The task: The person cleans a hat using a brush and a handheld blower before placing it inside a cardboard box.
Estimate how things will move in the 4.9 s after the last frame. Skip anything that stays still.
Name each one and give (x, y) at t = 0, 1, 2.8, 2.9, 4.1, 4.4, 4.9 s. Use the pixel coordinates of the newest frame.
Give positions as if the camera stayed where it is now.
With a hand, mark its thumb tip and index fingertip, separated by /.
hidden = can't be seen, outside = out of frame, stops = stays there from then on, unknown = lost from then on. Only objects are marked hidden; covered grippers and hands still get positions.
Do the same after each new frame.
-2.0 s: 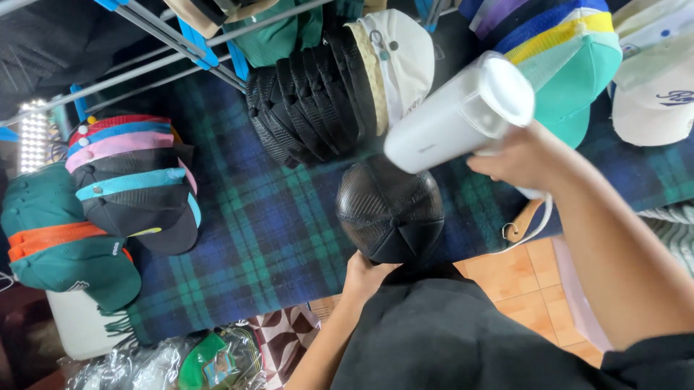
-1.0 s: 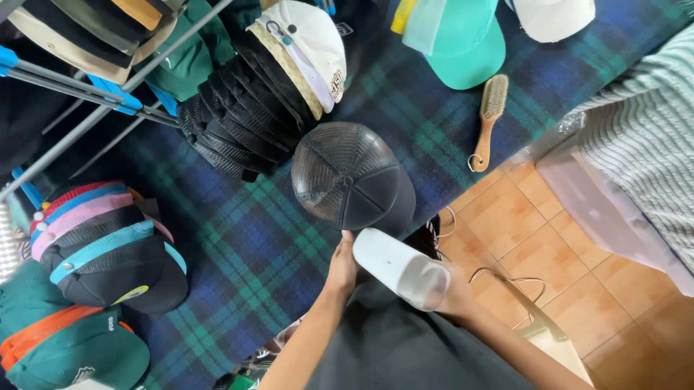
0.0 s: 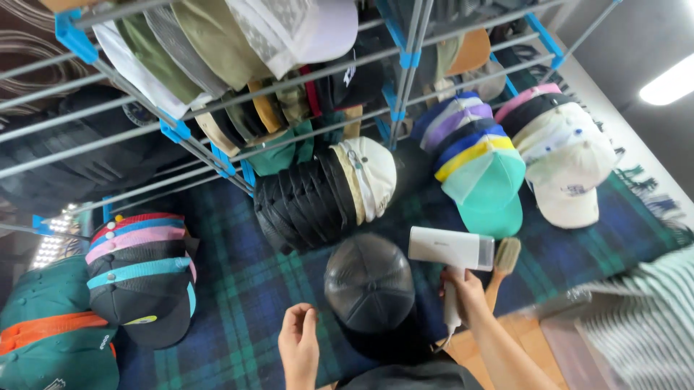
white handheld blower: (452, 255) (441, 222) stops
stack of black caps with olive and brown front cap: (458, 52) hidden (268, 244) (208, 262) (2, 104) (10, 107) (10, 107)
left hand: (314, 312)/(317, 309) (457, 73)/(429, 49) unknown
right hand: (445, 272)/(446, 275) (483, 70)/(500, 53) (237, 281)/(254, 282) unknown

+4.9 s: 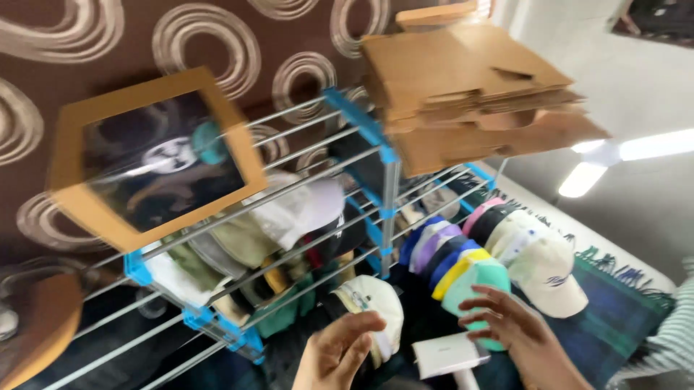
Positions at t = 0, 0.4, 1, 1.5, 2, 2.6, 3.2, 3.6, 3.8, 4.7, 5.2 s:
stack of flattened cardboard boxes: (472, 92) (500, 79) (476, 92) (565, 128) (602, 276) (510, 298) (479, 258) (462, 236) (459, 231) (453, 222) (442, 234)
left hand: (368, 336)/(381, 321) (418, 82)/(382, 70) (431, 66)/(389, 90) (539, 130)/(495, 111) (573, 302)/(534, 277) (475, 329)/(450, 308) (452, 273)/(430, 264) (424, 233)/(403, 235) (423, 228)/(398, 235) (423, 244)/(419, 246) (407, 370)/(397, 357)
right hand: (499, 306)/(472, 289) (600, 63)/(587, 60) (534, 76)/(515, 90) (649, 173)/(674, 174) outside/(689, 323) (606, 317)/(584, 287) (548, 248)/(529, 230) (517, 210)/(503, 193) (502, 201)/(494, 184) (475, 180)/(474, 170) (512, 312)/(492, 306)

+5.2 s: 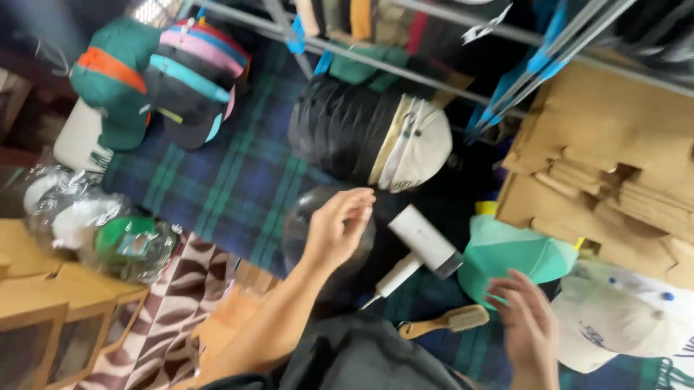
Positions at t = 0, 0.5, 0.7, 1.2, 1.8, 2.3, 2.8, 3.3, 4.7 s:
black mesh cap: (314, 238) (322, 233) (325, 233) (345, 238) (344, 236) (342, 238) (361, 242) stops
cardboard box with clear window: (27, 330) (27, 330) (27, 330) (27, 330) (27, 330) (27, 330) (27, 330) (27, 330) (267, 185)
left hand: (369, 212)/(374, 197) (310, 234)/(304, 208) (307, 232)/(308, 209) (301, 225)/(310, 222) (298, 241)/(314, 250) (317, 283)/(302, 255) (117, 345)/(113, 324) outside (205, 206)/(183, 181)
right hand: (513, 298)/(509, 275) (354, 235)/(362, 209) (364, 233)/(373, 209) (376, 230)/(379, 212) (342, 201)/(338, 187) (336, 199)/(335, 184) (210, 219)/(209, 211) outside (245, 226)/(271, 180)

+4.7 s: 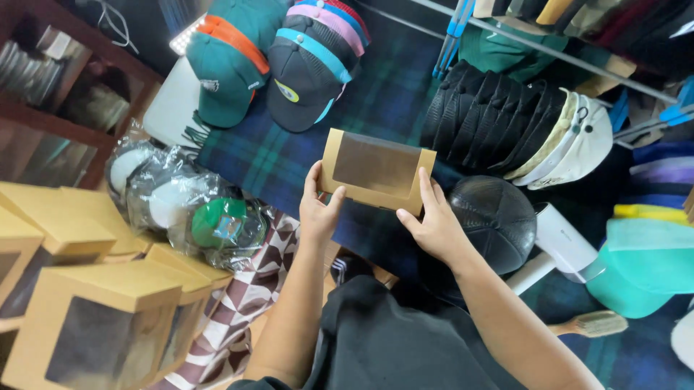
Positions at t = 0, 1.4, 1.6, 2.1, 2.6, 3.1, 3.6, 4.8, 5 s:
cardboard box with clear window: (376, 171) (387, 160) (387, 159) (386, 161) (387, 157) (388, 157) (386, 158) (380, 155) (379, 156)
left hand: (343, 189)/(319, 160) (346, 180)/(323, 144) (350, 180)/(323, 142) (355, 187)/(319, 143) (352, 181)/(335, 151) (349, 195)/(348, 178) stops
right hand: (399, 211)/(425, 165) (381, 192)/(424, 163) (378, 190)/(424, 162) (376, 193)/(424, 163) (379, 194)/(378, 184) (377, 197)/(371, 187) (380, 199)/(379, 191) (382, 210)/(373, 175) (406, 177)/(404, 145)

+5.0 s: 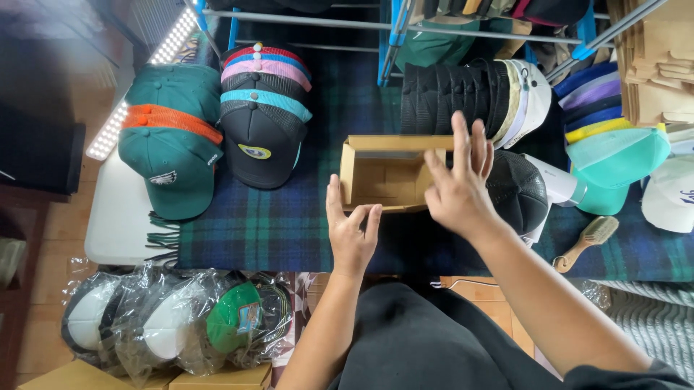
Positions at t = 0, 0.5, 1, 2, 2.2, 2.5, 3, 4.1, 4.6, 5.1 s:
cardboard box with clear window: (396, 173) (393, 166) (398, 161) (403, 157) stops
mint green cap: (615, 167) (615, 167) (615, 167) (615, 167) (615, 167) (617, 167) (664, 190) (433, 174) (411, 159) (415, 151)
left hand: (379, 205)/(376, 207) (364, 190)/(357, 170) (336, 198)/(328, 182) (645, 205)/(621, 189) (638, 195)/(599, 185) (632, 199)/(585, 180) (682, 207)/(638, 177) (417, 229)/(413, 187) (373, 197)/(375, 174) (374, 184)/(377, 170)
right hand: (436, 181)/(425, 154) (415, 129)/(420, 115) (464, 150)/(441, 125) (636, 205)/(638, 202) (626, 200)/(630, 196) (630, 193)/(632, 189) (681, 221)/(673, 211) (505, 197)/(500, 206) (461, 172)/(456, 171) (457, 165)/(454, 158)

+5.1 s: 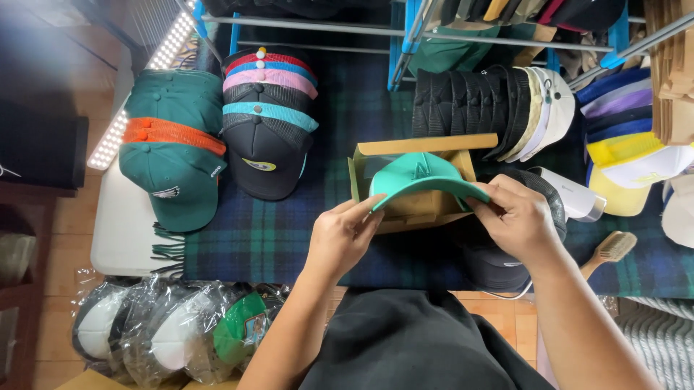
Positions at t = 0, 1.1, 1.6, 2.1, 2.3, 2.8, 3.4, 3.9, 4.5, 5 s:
cardboard box with clear window: (418, 186) (419, 200) (418, 200) (421, 202) (421, 202) (420, 199) (419, 198) (429, 203) (425, 200) (394, 181)
mint green cap: (423, 182) (411, 209) (403, 205) (417, 200) (417, 200) (417, 200) (417, 200) (417, 200) (410, 196) (470, 214)
left hand: (379, 215)/(383, 200) (369, 223)/(367, 205) (374, 218)/(367, 199) (351, 212)/(345, 187) (378, 219)/(374, 184) (381, 232)/(384, 222) (382, 233)/(384, 227) (389, 239)/(381, 214) (385, 224)/(378, 197) (369, 213)/(369, 194)
right hand: (468, 195)/(464, 188) (471, 209)/(466, 201) (418, 226)/(411, 222) (493, 222)/(495, 220) (511, 216)/(527, 174) (468, 227)/(471, 215) (468, 220)/(469, 210) (491, 221)/(495, 210) (425, 223)/(431, 214) (558, 254)/(523, 232)

